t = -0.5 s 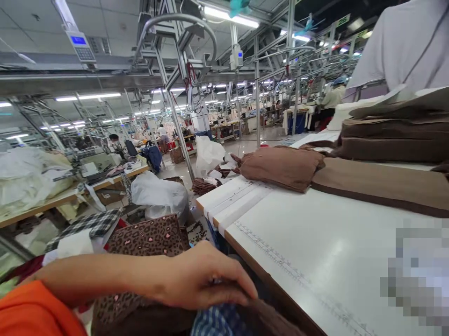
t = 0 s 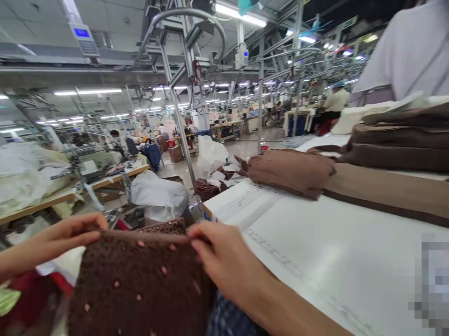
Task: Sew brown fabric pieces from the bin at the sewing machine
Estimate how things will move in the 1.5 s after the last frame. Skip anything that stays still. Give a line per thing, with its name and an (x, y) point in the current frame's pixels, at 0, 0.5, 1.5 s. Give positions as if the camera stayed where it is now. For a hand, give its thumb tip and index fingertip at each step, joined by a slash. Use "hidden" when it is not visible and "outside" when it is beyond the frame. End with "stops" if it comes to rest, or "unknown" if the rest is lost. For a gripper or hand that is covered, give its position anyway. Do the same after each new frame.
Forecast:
brown leopard-print fabric piece: (140, 287) (212, 256) (212, 256)
left hand: (101, 230)/(106, 240) (248, 216)/(257, 217) (320, 171)/(314, 167)
right hand: (196, 245)/(189, 244) (349, 200)/(347, 195) (358, 184)/(367, 187)

